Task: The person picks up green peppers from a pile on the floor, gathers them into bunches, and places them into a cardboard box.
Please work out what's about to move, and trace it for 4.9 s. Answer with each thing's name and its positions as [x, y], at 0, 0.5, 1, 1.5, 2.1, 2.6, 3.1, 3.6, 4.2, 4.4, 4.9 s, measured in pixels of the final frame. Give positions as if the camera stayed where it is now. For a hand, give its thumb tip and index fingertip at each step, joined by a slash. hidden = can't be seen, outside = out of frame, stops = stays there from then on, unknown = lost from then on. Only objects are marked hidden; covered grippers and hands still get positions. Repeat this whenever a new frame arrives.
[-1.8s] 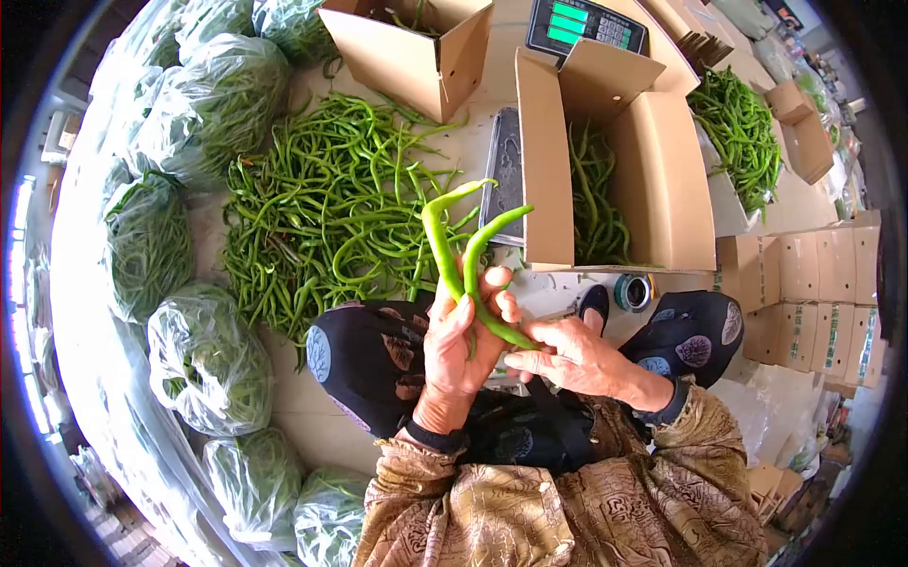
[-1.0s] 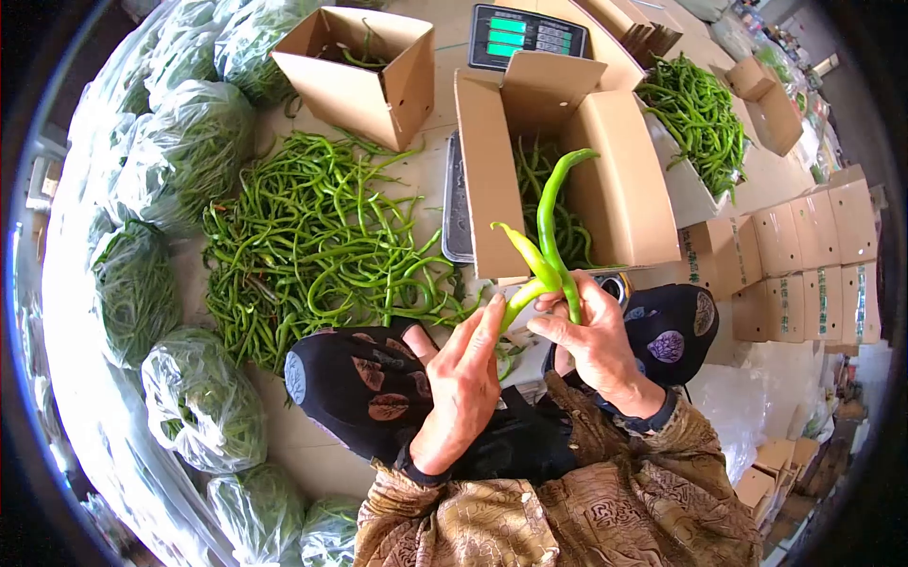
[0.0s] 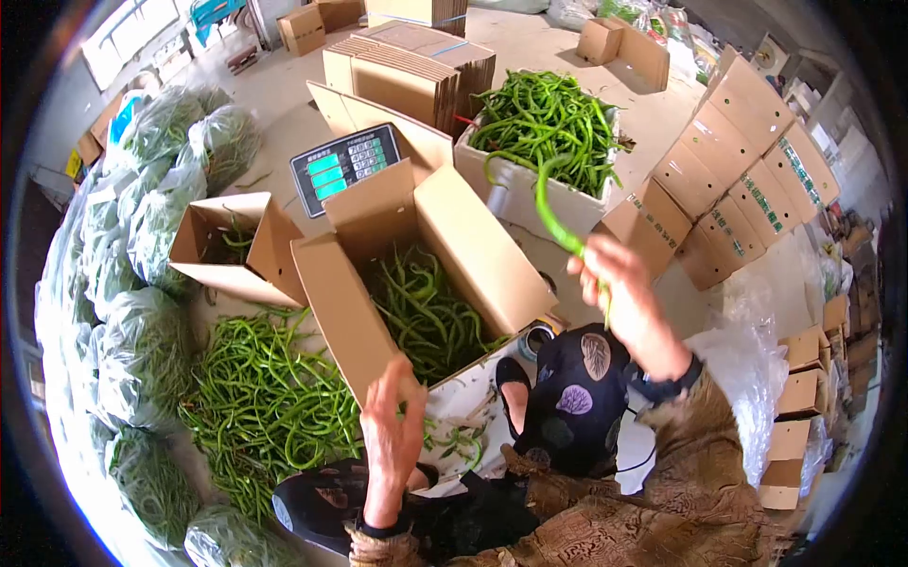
bunch of green peppers: hidden hidden hidden [315, 498] [323, 497] [323, 498] [251, 529] [164, 507] [259, 457] [274, 453] [266, 462]
left hand: [415, 397]/[396, 361] [263, 511]/[259, 502] [322, 511]/[295, 509] [334, 498]/[313, 497] [334, 487]/[311, 499] [324, 493]/[313, 505] [257, 539]/[242, 528] [161, 510]/[158, 494] [267, 456]/[246, 439] [290, 447]/[264, 431] [279, 467]/[265, 439]
right hand: [590, 249]/[576, 247] [512, 250]/[500, 250] [413, 471]/[414, 472] [407, 459]/[409, 463] [393, 461]/[393, 463] [395, 456]/[395, 460] [393, 465]/[394, 468] [377, 459]/[378, 462] [261, 479]/[268, 473] [286, 465]/[299, 455] [322, 350]/[326, 363]

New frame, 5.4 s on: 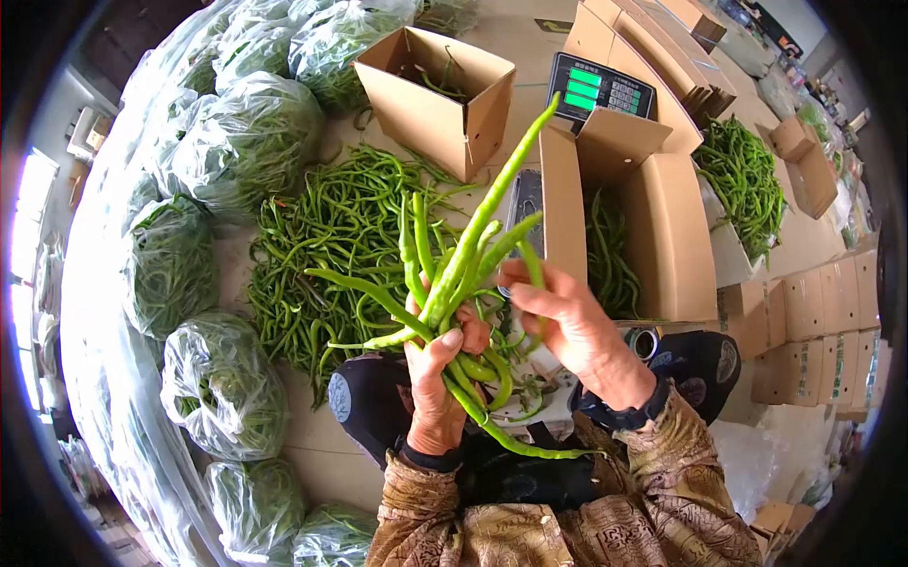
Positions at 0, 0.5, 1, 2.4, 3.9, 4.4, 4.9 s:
bunch of green peppers: [443, 309] [454, 307] [462, 301] [464, 301] [489, 306] [469, 308] [474, 329]
small bunch of green peppers: [533, 276] [508, 255] [531, 240] [636, 225] hidden hidden hidden
left hand: [456, 330]/[448, 291] [473, 318]/[475, 287] [475, 311]/[478, 293] [459, 310]/[483, 297] [502, 313]/[486, 279] [468, 302]/[477, 264] [456, 305]/[474, 264]
right hand: [514, 282]/[509, 270] [483, 276]/[479, 272] [508, 260]/[509, 255] [646, 236]/[649, 212] [699, 186]/[687, 172] [611, 288]/[603, 266] [531, 387]/[516, 360]

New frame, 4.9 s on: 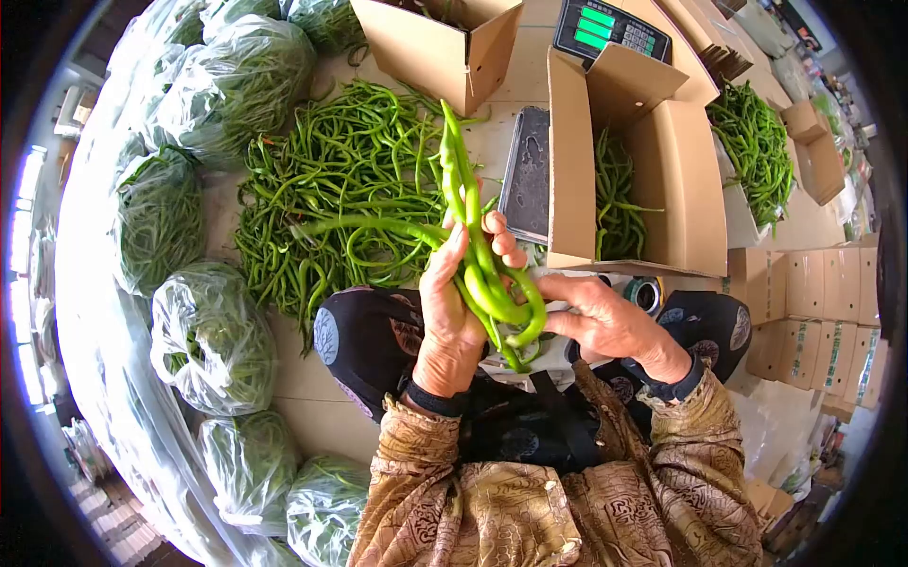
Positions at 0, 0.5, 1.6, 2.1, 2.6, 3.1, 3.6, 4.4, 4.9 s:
bunch of green peppers: [475, 255] [488, 244] [508, 244] [527, 251] [566, 245] [594, 245] [529, 242] [492, 236] [558, 251]
curly light green pepper: [533, 305] [546, 236] [797, 170] hidden hidden hidden hidden hidden hidden
left hand: [455, 226]/[477, 183] [490, 225]/[488, 193] [520, 241]/[521, 207] [557, 253]/[565, 224] [528, 230]/[561, 212] [587, 286]/[586, 268] [568, 256]/[553, 240] [469, 224]/[468, 198] [550, 238]/[556, 217]
right hand: [538, 327]/[521, 296] [558, 272]/[542, 260] [796, 213]/[779, 199] [594, 295]/[588, 262] [592, 239]/[566, 243] [602, 237]/[595, 233] [565, 284]/[573, 254] [656, 396]/[633, 387] [713, 239]/[691, 230]

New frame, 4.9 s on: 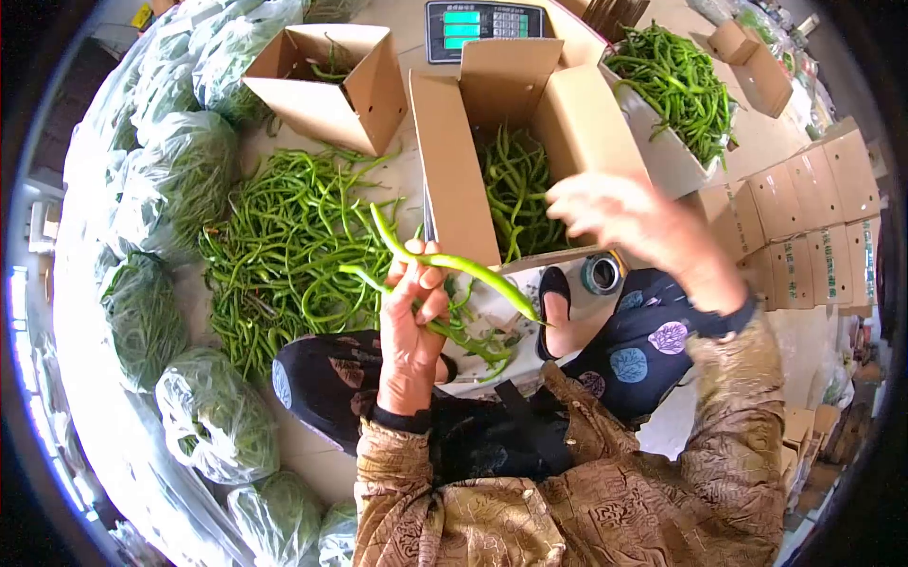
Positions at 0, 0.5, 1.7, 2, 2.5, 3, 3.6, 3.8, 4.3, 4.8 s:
bunch of green peppers: [426, 276] [427, 307] [413, 324] [490, 306] [508, 245] [441, 275] [521, 166] [520, 147] hidden hidden
left hand: [411, 268]/[418, 245] [402, 269]/[416, 251] [340, 252]/[365, 228] [327, 266]/[339, 234] [398, 273]/[446, 230] [501, 333]/[513, 313] [302, 390]/[301, 332] [237, 381]/[234, 364] [317, 351]/[281, 350] [324, 349]/[290, 340]
right hand: [581, 211]/[561, 208] [431, 310]/[427, 306] [480, 372]/[482, 355] [506, 329]/[506, 348] [529, 275]/[519, 294] [451, 314]/[475, 304] [533, 196]/[529, 181] [571, 144]/[576, 120] [454, 361]/[447, 350] [450, 353]/[448, 345]

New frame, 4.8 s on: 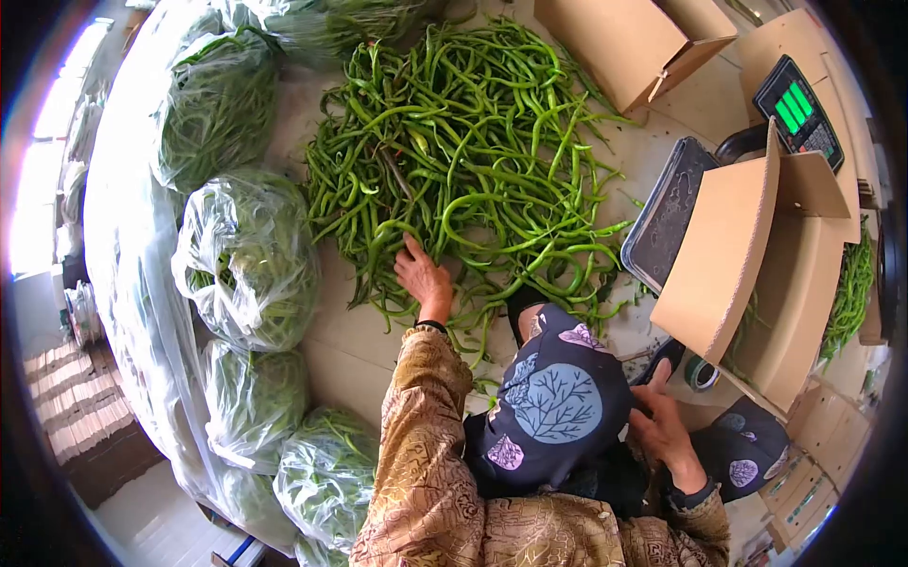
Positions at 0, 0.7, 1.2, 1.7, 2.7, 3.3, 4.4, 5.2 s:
bunch of green peppers: [414, 255] [310, 293] [519, 526] [666, 443] [682, 399] [678, 382] [676, 420] [647, 388]
red-tipped green pepper: hidden hidden [623, 542] [691, 486] hidden hidden hidden [696, 425]
long green pepper: hidden hidden hidden hidden hidden hidden [774, 442] [754, 419]
hooked green pepper: hidden hidden [791, 319] [760, 328] [731, 323] [724, 308] [747, 317] [707, 285]
bent green pepper: hidden hidden hidden hidden hidden hidden [671, 482] [650, 443]
left hand: [438, 267]/[406, 236] [339, 321]/[324, 280] outside/[661, 349] [698, 430]/[717, 343] [711, 399]/[703, 347] [699, 384]/[697, 329] [697, 400]/[712, 356] [650, 353]/[680, 334]
right hand: [625, 410]/[623, 396] [627, 420]/[624, 405] [677, 457]/[667, 437] [721, 481]/[757, 462] [738, 449]/[711, 449] unknown

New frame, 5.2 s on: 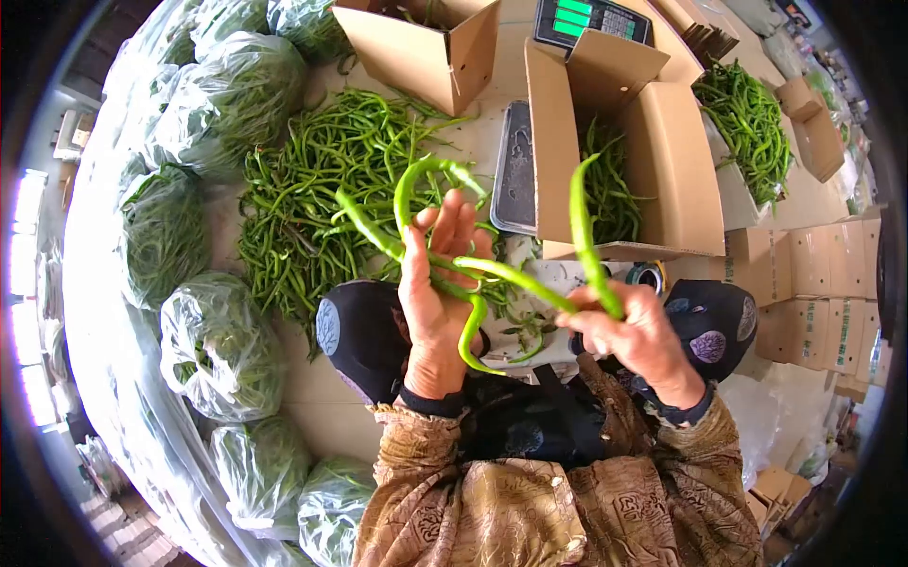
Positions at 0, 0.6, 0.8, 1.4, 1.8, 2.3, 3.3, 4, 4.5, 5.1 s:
bunch of green peppers: [423, 258] [431, 245] [449, 250] [496, 237] [591, 165] [627, 147] [604, 211] [730, 124] [797, 129] hidden
red-tipped green pepper: [514, 276] outside hidden hidden hidden hidden hidden hidden hidden hidden
long green pepper: [585, 244] [577, 12] [555, 144] [625, 150] [620, 131] [662, 130] hidden hidden hidden hidden
hooked green pepper: [414, 170] [433, 174] [462, 173] [595, 119] hidden hidden hidden hidden hidden hidden
bent green pepper: [477, 309] [509, 297] [515, 301] [534, 323] [539, 338] [556, 345] [548, 303] [671, 141] hidden hidden
left hand: [403, 231]/[427, 212] [448, 226]/[456, 211] [485, 237]/[487, 219] [533, 263]/[518, 220] [558, 285]/[554, 245] [584, 301]/[576, 261] [476, 223]/[512, 192] [548, 238]/[551, 212] [391, 215]/[401, 198] [340, 327]/[336, 319]
right hand: [572, 322]/[568, 318] outside [519, 157]/[521, 167] [605, 139]/[581, 138] [592, 169]/[579, 156] [635, 163]/[621, 160] [614, 253]/[613, 259] [722, 148]/[713, 158] [816, 132]/[820, 139] [577, 314]/[568, 317]

